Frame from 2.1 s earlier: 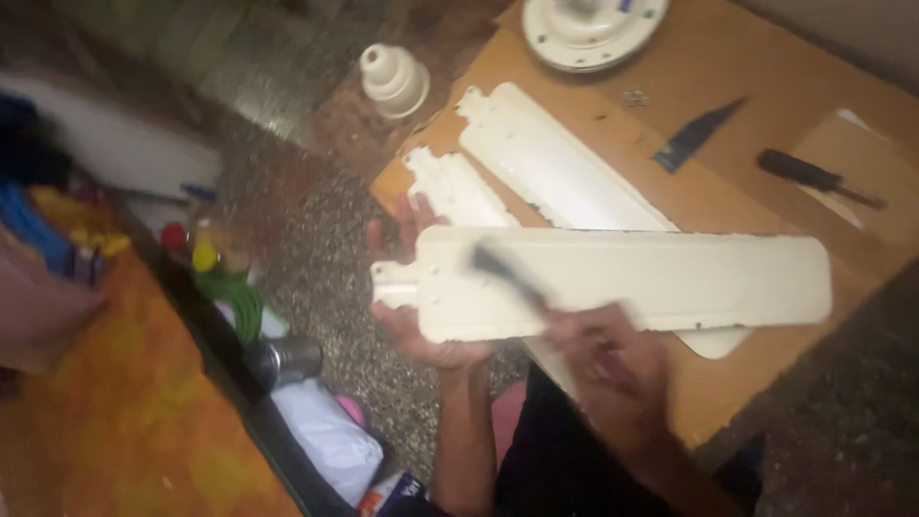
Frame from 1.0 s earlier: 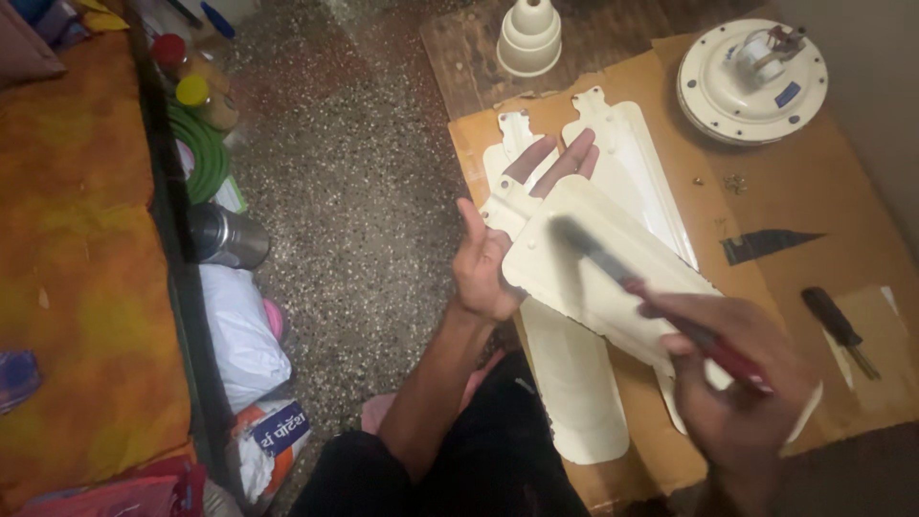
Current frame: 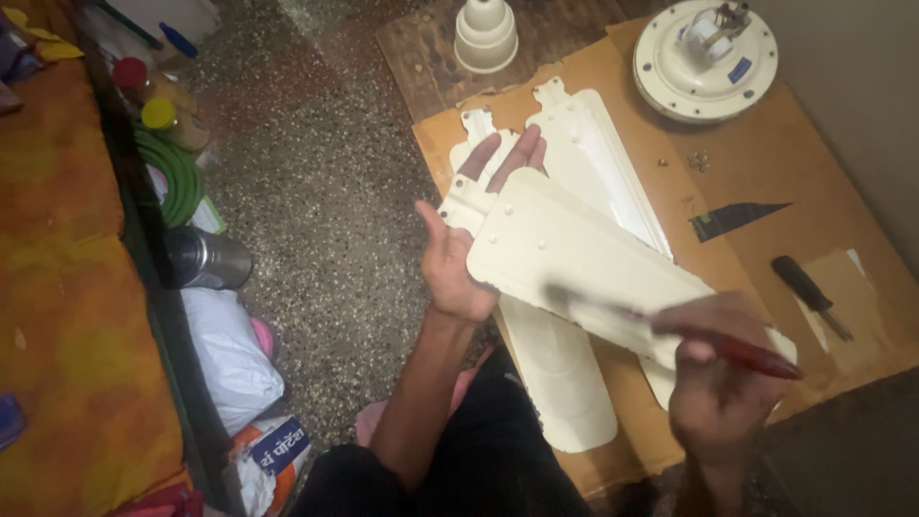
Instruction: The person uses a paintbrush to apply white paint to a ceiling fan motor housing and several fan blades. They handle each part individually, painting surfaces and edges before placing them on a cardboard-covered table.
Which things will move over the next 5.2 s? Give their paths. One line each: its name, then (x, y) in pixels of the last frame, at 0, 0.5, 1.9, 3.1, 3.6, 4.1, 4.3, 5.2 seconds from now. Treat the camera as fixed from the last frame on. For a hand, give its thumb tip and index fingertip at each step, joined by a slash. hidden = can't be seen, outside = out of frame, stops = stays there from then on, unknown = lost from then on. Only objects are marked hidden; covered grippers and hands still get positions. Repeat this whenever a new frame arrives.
white ceiling fan blade: (615, 284) (625, 281) (623, 277) (647, 296) (606, 280) (604, 276) (602, 271) (606, 278)
red-handled paintbrush: (668, 329) (671, 342) (795, 481) (671, 370) (744, 436) (875, 489) outside (906, 427)
left hand: (415, 199)/(498, 135) (415, 197)/(494, 130) (444, 171)/(490, 115) (408, 200)/(470, 144) (411, 189)/(455, 124) (420, 187)/(469, 115) (421, 185)/(469, 113) (413, 177)/(469, 118)
right hand: (675, 328)/(652, 325) (654, 313)/(645, 320) (832, 502)/(803, 480) (703, 414)/(682, 391) (766, 462)/(751, 445) (908, 501)/(871, 478) outside/(888, 469) outside/(886, 419)

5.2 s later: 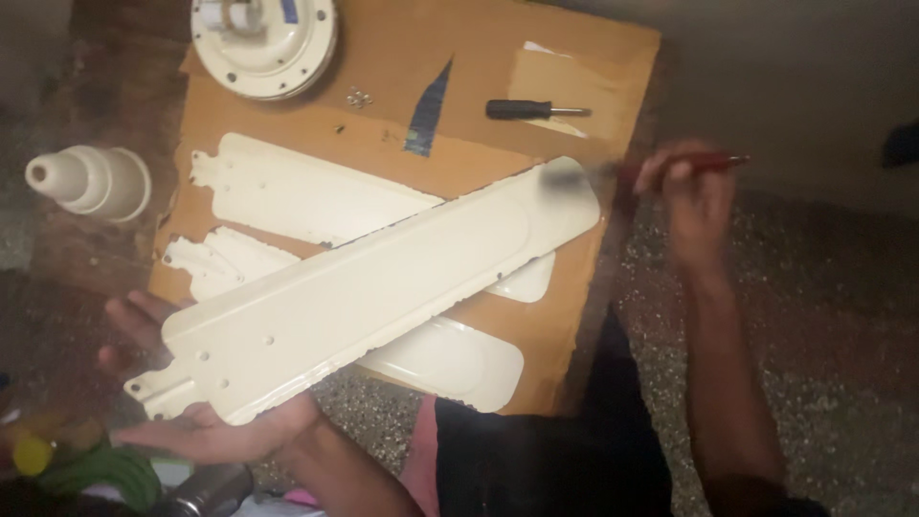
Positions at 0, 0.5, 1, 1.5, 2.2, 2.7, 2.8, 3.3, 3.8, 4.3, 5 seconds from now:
white ceiling fan blade: (373, 290) (368, 293) (370, 294) (372, 298) (368, 304) (355, 312) (353, 309) (341, 316) (325, 329) (299, 347) (333, 327)
red-handled paintbrush: (646, 168) (598, 176) (570, 217) (521, 246) (468, 283) (500, 224) (460, 318) (421, 284) (397, 318) (304, 341) (510, 213)
left hand: (101, 439)/(79, 357) (122, 431)/(97, 345) (117, 429)/(129, 357) (121, 438)/(128, 359) (118, 449)/(125, 368) (107, 462)/(116, 378) (107, 462)/(114, 378) (108, 468)/(115, 378) (107, 473)/(115, 385) (111, 474)/(110, 380) (120, 473)/(149, 409)
right hand: (658, 165)/(636, 171) (618, 183)/(602, 189) (585, 209)/(579, 216) (554, 233)/(538, 240) (513, 265)/(489, 276) (499, 251)/(478, 253) (480, 285)/(459, 295) (448, 297)/(427, 308) (414, 322)/(385, 335) (333, 352)/(303, 372) (502, 198)/(475, 212)

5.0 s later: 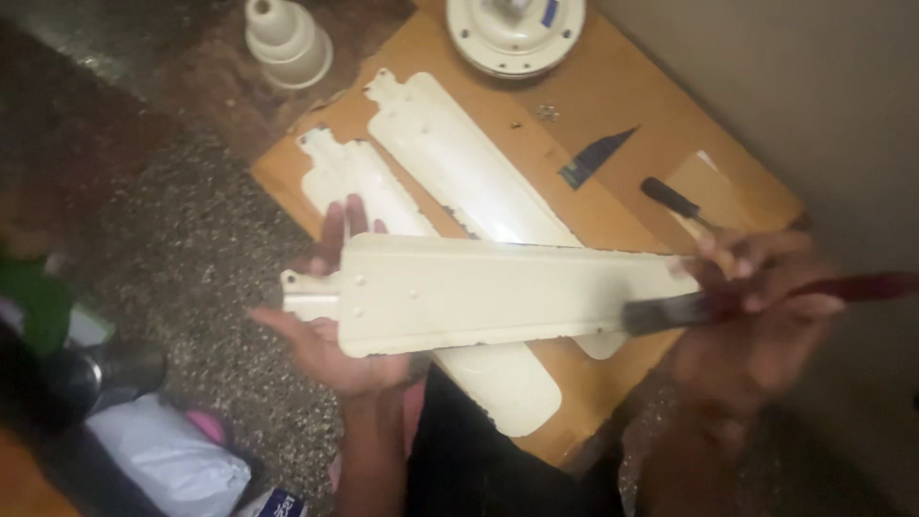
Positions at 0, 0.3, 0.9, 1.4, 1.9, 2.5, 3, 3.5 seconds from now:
white ceiling fan blade: (510, 294) (513, 305) (630, 303) (805, 236) (773, 175) (723, 178) (716, 183) (706, 174)
red-handled paintbrush: (761, 299) (708, 360) (805, 419) outside (890, 260) (842, 258) (825, 262) (825, 253)
black-handled screwdriver: (681, 205) (681, 205) (681, 205) (681, 205) (681, 205) (684, 223) (641, 234) (476, 234)
left hand: (254, 307)/(322, 268) (261, 272)/(331, 265) (393, 203)/(459, 160) (555, 246)/(573, 229) (593, 275)/(602, 263) (705, 239)/(710, 227) (633, 245)/(669, 223) (482, 266)/(489, 237)
right hand: (767, 283)/(714, 278) (645, 389)/(678, 295) (714, 432)/(784, 354) (822, 365)/outside (800, 282)/(859, 212) (762, 290)/(823, 215) (749, 296)/(809, 222) (742, 288)/(810, 221)

